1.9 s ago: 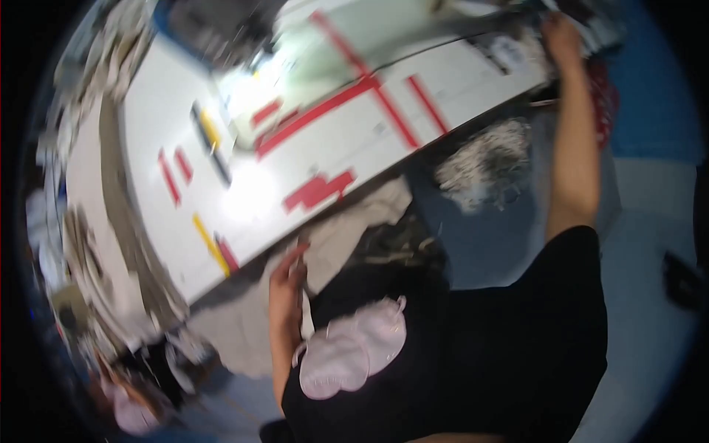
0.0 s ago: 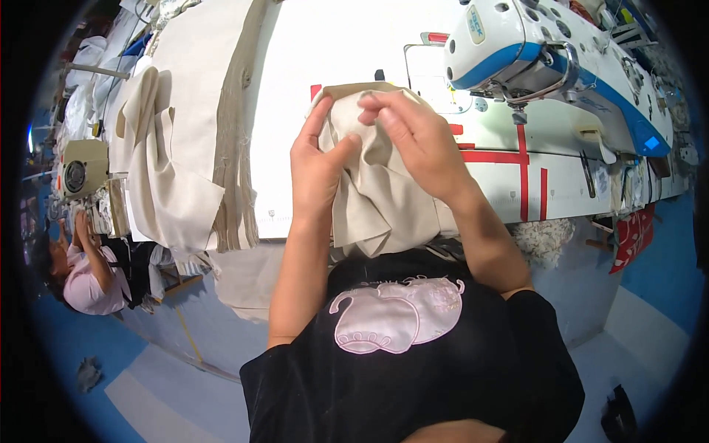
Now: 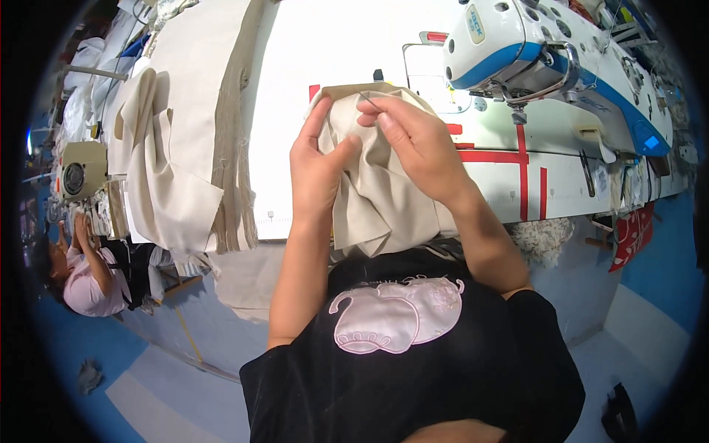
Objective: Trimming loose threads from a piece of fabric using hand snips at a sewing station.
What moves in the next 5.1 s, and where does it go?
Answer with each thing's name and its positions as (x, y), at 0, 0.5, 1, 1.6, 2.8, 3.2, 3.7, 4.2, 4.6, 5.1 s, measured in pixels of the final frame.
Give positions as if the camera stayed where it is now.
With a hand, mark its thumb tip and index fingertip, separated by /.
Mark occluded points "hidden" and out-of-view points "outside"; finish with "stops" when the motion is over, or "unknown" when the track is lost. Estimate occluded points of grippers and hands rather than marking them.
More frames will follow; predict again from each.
thin metal awl: (370, 102) (372, 124) (370, 126) (370, 127) (366, 126) (361, 124) (363, 105) (365, 85) (362, 92) (368, 149)
left hand: (355, 138)/(330, 101) (362, 139)/(335, 104) (360, 139)/(336, 108) (360, 139)/(336, 108) (360, 140)/(336, 109) (360, 140)/(336, 110) (359, 142)/(337, 110) (354, 160)/(340, 128) (360, 158)/(353, 130) (366, 160)/(355, 128)
right hand: (388, 110)/(374, 98) (406, 144)/(378, 120) (408, 147)/(380, 124) (410, 144)/(378, 123) (403, 144)/(376, 124) (387, 140)/(373, 124) (375, 123)/(368, 121) (381, 96)/(374, 91) (387, 112)/(373, 100) (410, 166)/(379, 147)

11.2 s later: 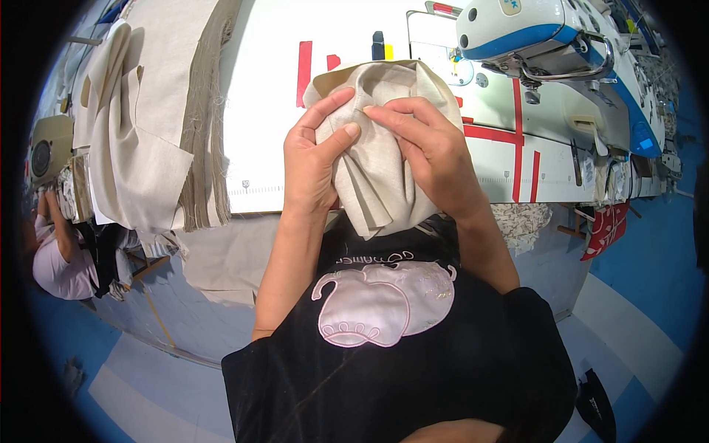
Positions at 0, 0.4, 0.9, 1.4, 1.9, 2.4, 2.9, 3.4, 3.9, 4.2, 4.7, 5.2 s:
beige fabric piece: (378, 153) (379, 152) (382, 161) (386, 153) (367, 159) (378, 154) (397, 156) (404, 149) (408, 169) (406, 176) stops
thin metal awl: (362, 111) (367, 109) (377, 91) (450, 84) (399, 83) (450, 129) (470, 157) (462, 139) (465, 142) (451, 144) (450, 146) (446, 148)
right hand: (403, 134)/(375, 112) (402, 130)/(382, 108) (381, 109)/(385, 99) (417, 78)/(415, 74) (383, 106)/(378, 86) (419, 138)/(415, 132) (417, 145)/(445, 120) (429, 153)/(429, 127) (420, 157)/(418, 115) (409, 159)/(412, 113) (409, 159)/(408, 115) (401, 163)/(405, 119)

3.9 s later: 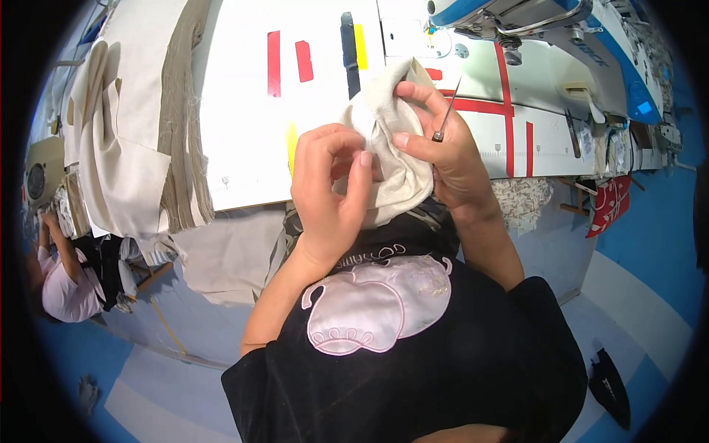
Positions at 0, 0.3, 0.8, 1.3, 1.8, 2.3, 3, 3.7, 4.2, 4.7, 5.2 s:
beige fabric piece: (388, 150) (387, 157) (386, 159) (384, 158) (381, 159) (389, 154) (417, 129) (380, 146) (382, 146) (413, 143) (402, 147)
thin metal awl: (446, 115) (432, 119) (431, 120) (427, 124) (422, 130) (422, 138) hidden hidden hidden hidden hidden
black thread snips: (573, 134) (573, 134) (573, 134) (573, 134) (573, 134) (573, 134) (573, 134) (573, 134) (573, 134) (571, 134) (413, 140)
left hand: (366, 157)/(359, 144) (359, 146)/(352, 140) (358, 149)/(356, 142) (355, 148)/(351, 148) (351, 154)/(342, 159) (352, 148)/(345, 150) (331, 133)/(328, 146) (329, 133)/(326, 148) (331, 137)/(327, 147) (362, 135)/(355, 144) (369, 145)/(359, 150)
right hand: (398, 135)/(395, 92) (387, 138)/(388, 91) (387, 138)/(384, 94) (379, 143)/(382, 97) (375, 150)/(382, 104) (377, 140)/(393, 97) (374, 137)/(393, 106) (619, 129)/(625, 124) (601, 137)/(603, 129) (570, 138)/(569, 135) (394, 144)/(419, 121)

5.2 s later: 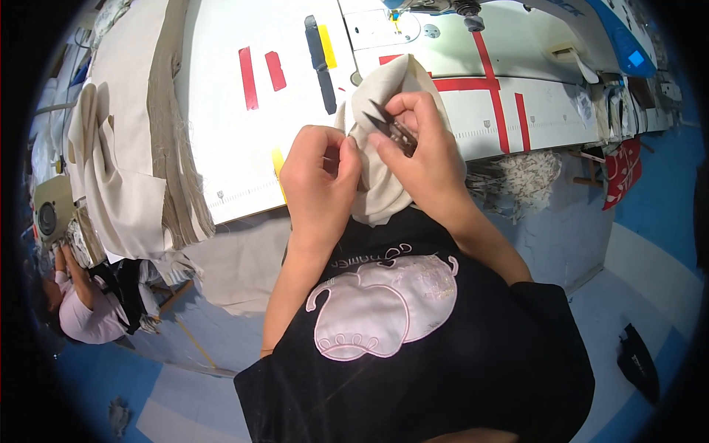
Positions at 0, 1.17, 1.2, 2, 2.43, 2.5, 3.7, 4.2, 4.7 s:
beige fabric piece: (382, 138) (408, 120) (408, 120) (407, 119) (407, 119) (407, 119) (408, 113) (376, 194) (354, 214)
black thread snips: (391, 130) (394, 151) (394, 151) (392, 147) (389, 146) (389, 147) (380, 136) (382, 134) (419, 196)
left hand: (349, 142)/(340, 148) (367, 140)/(362, 148) (368, 140)/(363, 148) (367, 137)/(366, 149) (366, 136)/(365, 148) (366, 136)/(365, 148) (370, 149)/(363, 155) (349, 164)/(338, 157) (303, 215)/(312, 198)
right hand: (374, 137)/(395, 110) (403, 167)/(393, 139) (403, 166)/(393, 138) (403, 162)/(391, 136) (401, 161)/(390, 135) (401, 161)/(390, 135) (394, 155)/(387, 129) (382, 146)/(385, 122) (398, 216)/(397, 195)

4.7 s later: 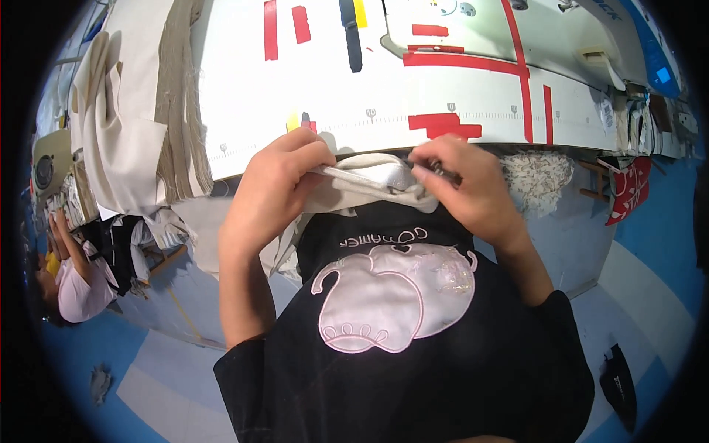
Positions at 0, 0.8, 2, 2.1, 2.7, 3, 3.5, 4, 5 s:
beige fabric piece: (366, 183) (355, 198) (351, 192) (351, 192) (365, 187) (366, 186) (366, 186) (362, 187) (356, 190)
black thread snips: (439, 171) (392, 194) (400, 204) (400, 204) (425, 202) (424, 201) (423, 197) (421, 198) (408, 189)
left hand: (310, 179)/(322, 161) (345, 202)/(344, 197) (387, 207)/(387, 203) (387, 207)/(386, 204) (390, 184)/(386, 174) (385, 182)/(385, 183) (386, 177)/(389, 178) unknown
right hand: (413, 190)/(415, 167) (373, 208)/(383, 184) (401, 206)/(405, 194) (400, 206)/(405, 194) (416, 198)/(423, 186) (422, 203)/(425, 195) (421, 199)/(425, 191) (418, 199)/(422, 191) (411, 193)/(414, 181)

